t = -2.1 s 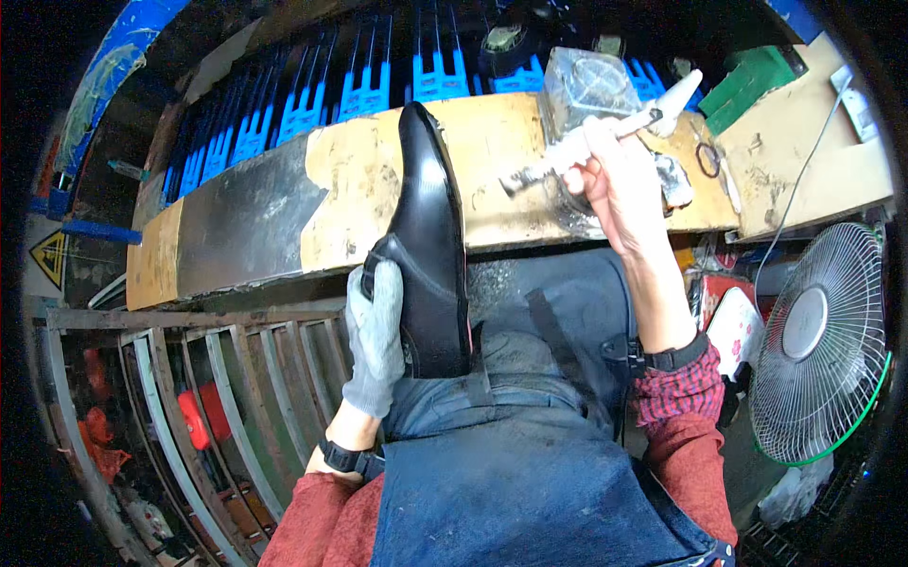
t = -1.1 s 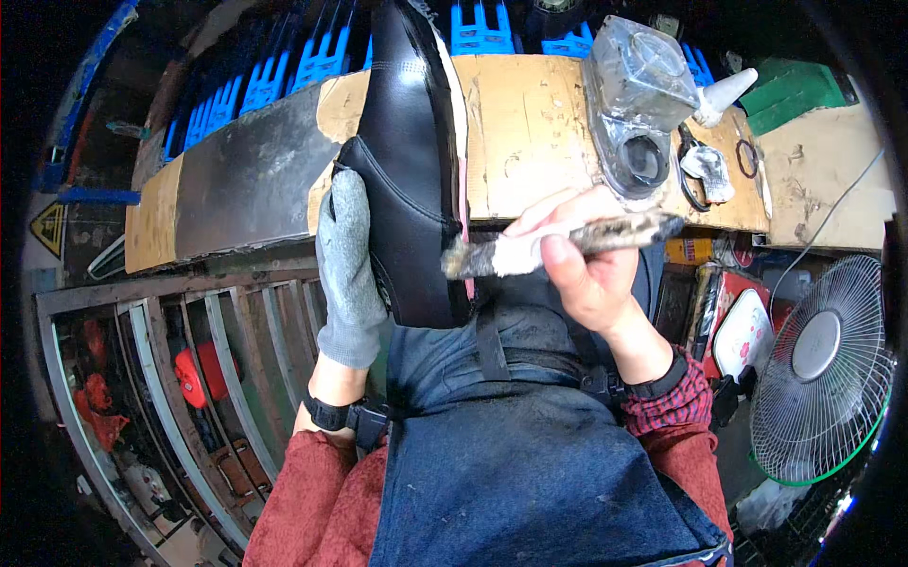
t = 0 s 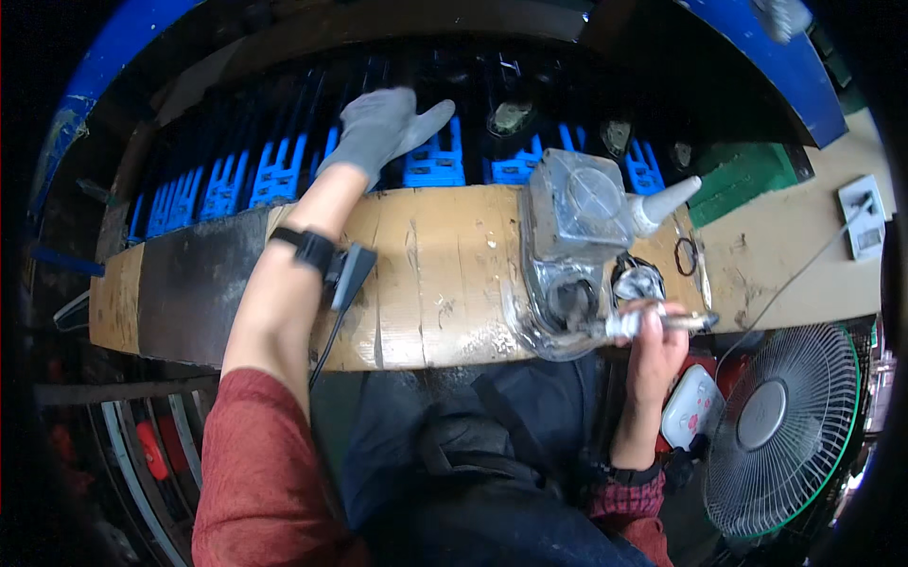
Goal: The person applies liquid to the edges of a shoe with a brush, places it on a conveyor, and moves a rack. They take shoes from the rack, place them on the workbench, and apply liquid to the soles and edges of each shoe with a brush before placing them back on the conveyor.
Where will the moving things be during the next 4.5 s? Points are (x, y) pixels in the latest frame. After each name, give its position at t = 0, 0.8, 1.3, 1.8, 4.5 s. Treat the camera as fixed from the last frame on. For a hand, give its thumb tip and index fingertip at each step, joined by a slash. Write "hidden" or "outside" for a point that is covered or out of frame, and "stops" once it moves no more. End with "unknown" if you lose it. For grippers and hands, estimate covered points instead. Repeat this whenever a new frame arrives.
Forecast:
glue brush with wrapped handle: (645, 325) (582, 291) hidden hidden hidden
left hand: (440, 120)/(402, 101) (309, 299)/(287, 279) (266, 372)/(248, 341) unknown
right hand: (650, 312)/(650, 313) (653, 228)/(646, 225) (292, 417)/(297, 395) unknown

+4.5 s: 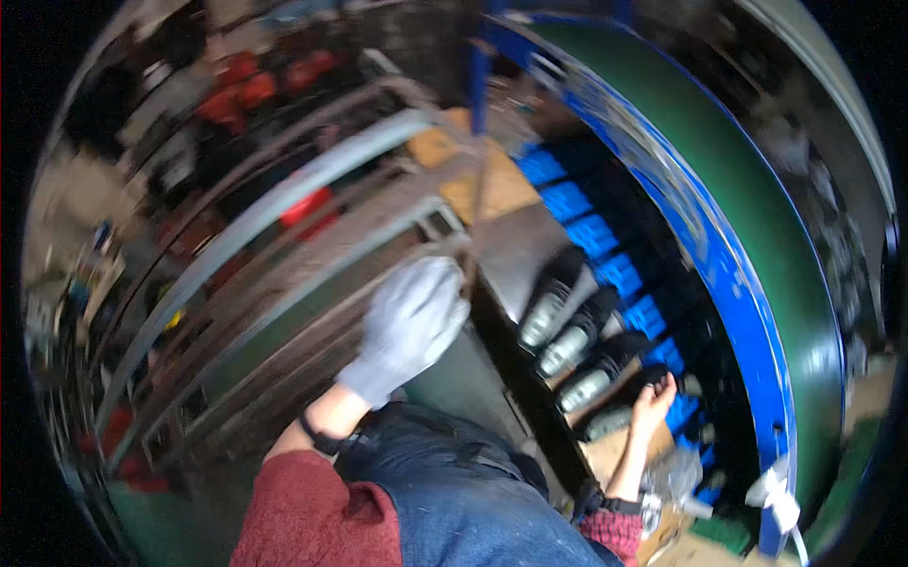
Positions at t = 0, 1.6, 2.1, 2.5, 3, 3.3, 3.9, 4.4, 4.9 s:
glue brush with wrapped handle: hidden hidden hidden (665, 501) (665, 501) (665, 501) (665, 501) (665, 505) (648, 524)
metal shoe rack: (284, 283) (138, 495) hidden hidden hidden hidden hidden hidden hidden
black leather shoe: (624, 408) hidden (631, 408) (631, 408) (631, 408) (631, 408) (635, 425) (629, 417) (596, 462)
left hand: (466, 311)/(468, 286) (292, 560)/(289, 562) (366, 373)/(368, 369) (445, 379)/(441, 368) (527, 388)/(529, 374) (630, 422)/(640, 387) (614, 432)/(653, 418) (622, 434)/(666, 402) (611, 444)/(626, 432)
right hand: (660, 391)/(676, 381) (273, 497)/(258, 498) (493, 429)/(491, 414) (547, 478)/(552, 477) (550, 461)/(553, 456) (604, 540)/(610, 532) (663, 515)/(661, 515) (664, 501)/(666, 503) (650, 517)/(652, 519)

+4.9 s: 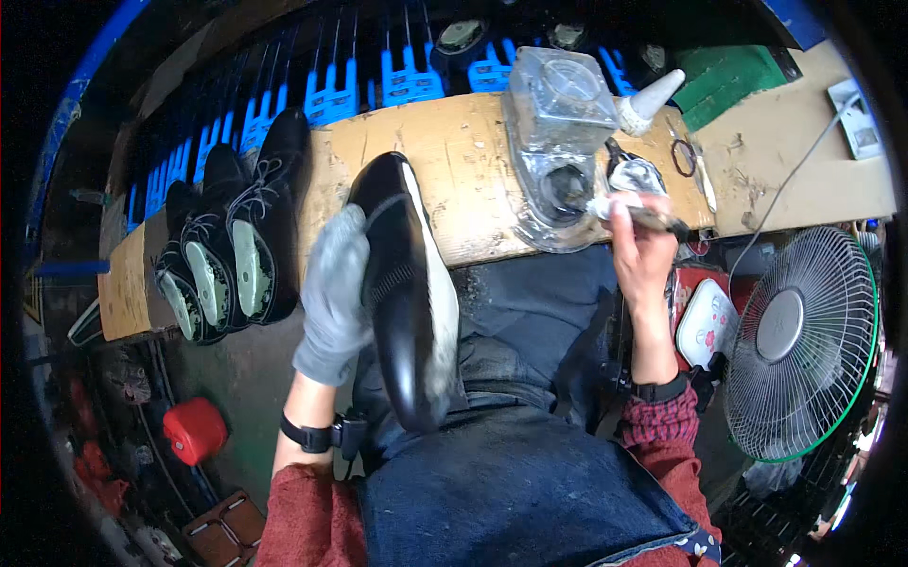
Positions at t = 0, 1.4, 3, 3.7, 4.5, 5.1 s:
glue brush with wrapped handle: (627, 213) (478, 229) (543, 192) (614, 185) (475, 217) (439, 317)
black leather shoe: (407, 291) (409, 312) (420, 279) (398, 285) (422, 285) (393, 277)
left hand: (375, 253)/(361, 217) (374, 292)/(375, 255) (418, 366)/(429, 274) (374, 315)/(432, 303) (375, 313)/(426, 304) (396, 326)/(395, 288)
right hand: (615, 203)/(622, 200) (465, 205)/(460, 206) (523, 184)/(536, 164) (601, 180)/(614, 180) (456, 197)/(471, 194) (420, 372)/(446, 342)

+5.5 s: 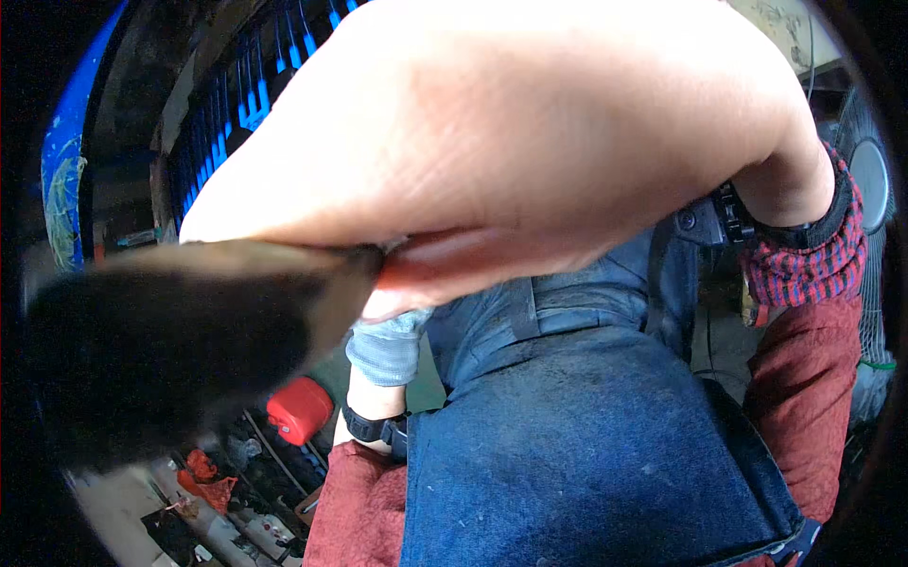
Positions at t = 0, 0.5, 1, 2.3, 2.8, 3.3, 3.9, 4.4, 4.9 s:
glue brush with wrapped handle: (227, 333) (312, 152) (388, 128) (324, 57) (438, 63) (411, 98) (385, 134) (508, 35) outside
black leather shoe: (383, 228) (356, 292) (350, 289) (337, 242) (342, 184) (266, 176) (280, 211) (237, 240) (226, 306)
small white rag: (669, 13) (669, 13) (669, 13) (669, 13) (669, 13) (651, 12) (305, 168) (658, 10) (650, 5)
left hand: (432, 247)/(411, 195) (337, 233)/(371, 190) (335, 236)/(378, 189) (332, 227)/(385, 193) (346, 238)/(419, 205) (262, 248)/(332, 162) (343, 265)/(380, 180) (259, 269)/(294, 184) (209, 369)/(154, 339)
right hand: (476, 209)/(469, 136) (453, 225)/(453, 142) (396, 162)/(406, 88) (344, 163)/(345, 132) (408, 25)/(420, 16) (653, 13)/outside (363, 142)/(334, 85) (680, 4)/outside outside

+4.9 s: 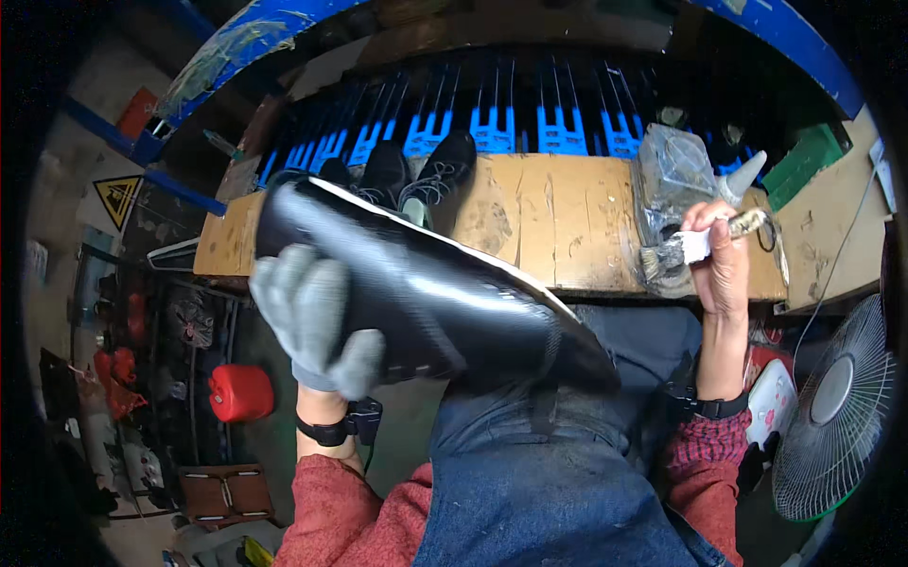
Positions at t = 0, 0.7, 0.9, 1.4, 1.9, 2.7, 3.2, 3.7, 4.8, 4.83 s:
glue brush with wrapped handle: (702, 242) (576, 146) (596, 171) (590, 163) (627, 223) (632, 313) (757, 292) (750, 311) (728, 258) (726, 253)
black leather shoe: (433, 295) (535, 341) (536, 342) (535, 345) (525, 344) (544, 343) (561, 230) (566, 105) (602, 107) (602, 107)
black leather shoe: (437, 184) (437, 184) (437, 184) (437, 184) (437, 184) (437, 184) (437, 184) (437, 184) (457, 205) (457, 214)
left hand: (362, 325)/(327, 265) (510, 386)/(525, 387) (511, 387)/(525, 388) (513, 381)/(525, 388) (492, 377)/(484, 327) (520, 373)/(524, 370) (540, 309)/(500, 234) (565, 108)/(535, 96) (466, 216)/(438, 166) (471, 226)/(454, 170)
right hand: (720, 220)/(705, 225) (573, 116)/(567, 135) (591, 151)/(589, 161) (587, 140)/(578, 147) (615, 203)/(610, 217) (631, 329)/(576, 309) (771, 238)/(742, 181) (764, 288)/(750, 269) (733, 251)/(724, 250) (726, 247)/(722, 245)

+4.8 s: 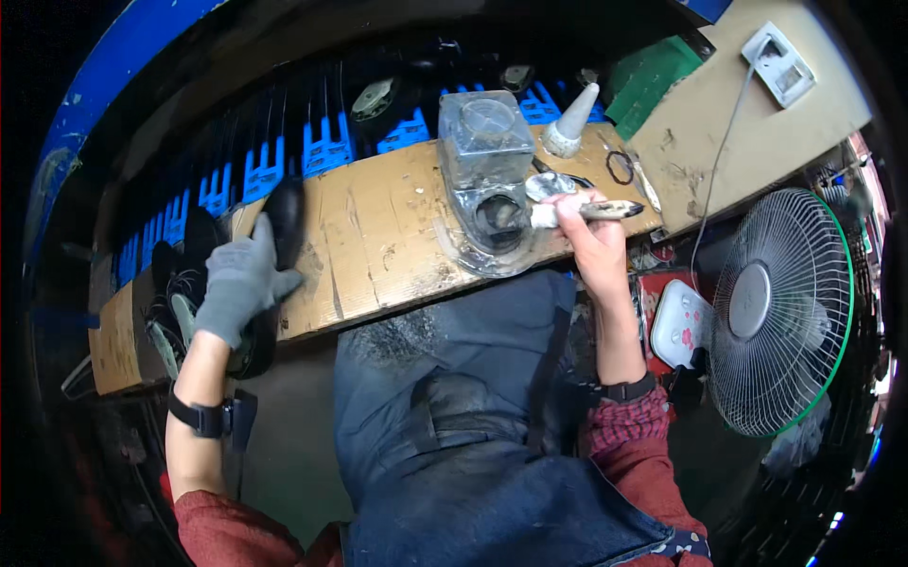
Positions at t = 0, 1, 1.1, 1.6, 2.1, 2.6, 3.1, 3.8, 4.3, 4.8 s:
glue brush with wrapped handle: (567, 214) (465, 245) (404, 227) (366, 219) (374, 252) (445, 414) (430, 451) (360, 233) (399, 304) (533, 199)
black leather shoe: (267, 269) (348, 364) (351, 363) (356, 362) (354, 365) (351, 372) (346, 370) (342, 351) (342, 351) (359, 332)
left hand: (287, 274)/(256, 221) (328, 367)/(312, 325) (334, 370)/(315, 327) (342, 389)/(319, 337) (339, 378)/(318, 331) (348, 363)/(315, 332) (341, 344)/(305, 302) (364, 441)/(352, 343) (340, 398)/(360, 329) (358, 361)/(353, 320)
right hand: (565, 207)/(560, 207) (463, 220)/(456, 228) (404, 206)/(403, 221) (354, 200)/(362, 220) (363, 229)/(372, 247) (404, 402)/(419, 384) (406, 471)/(413, 424) (362, 205)/(369, 198) (369, 323)/(387, 294) (513, 196)/(529, 197)

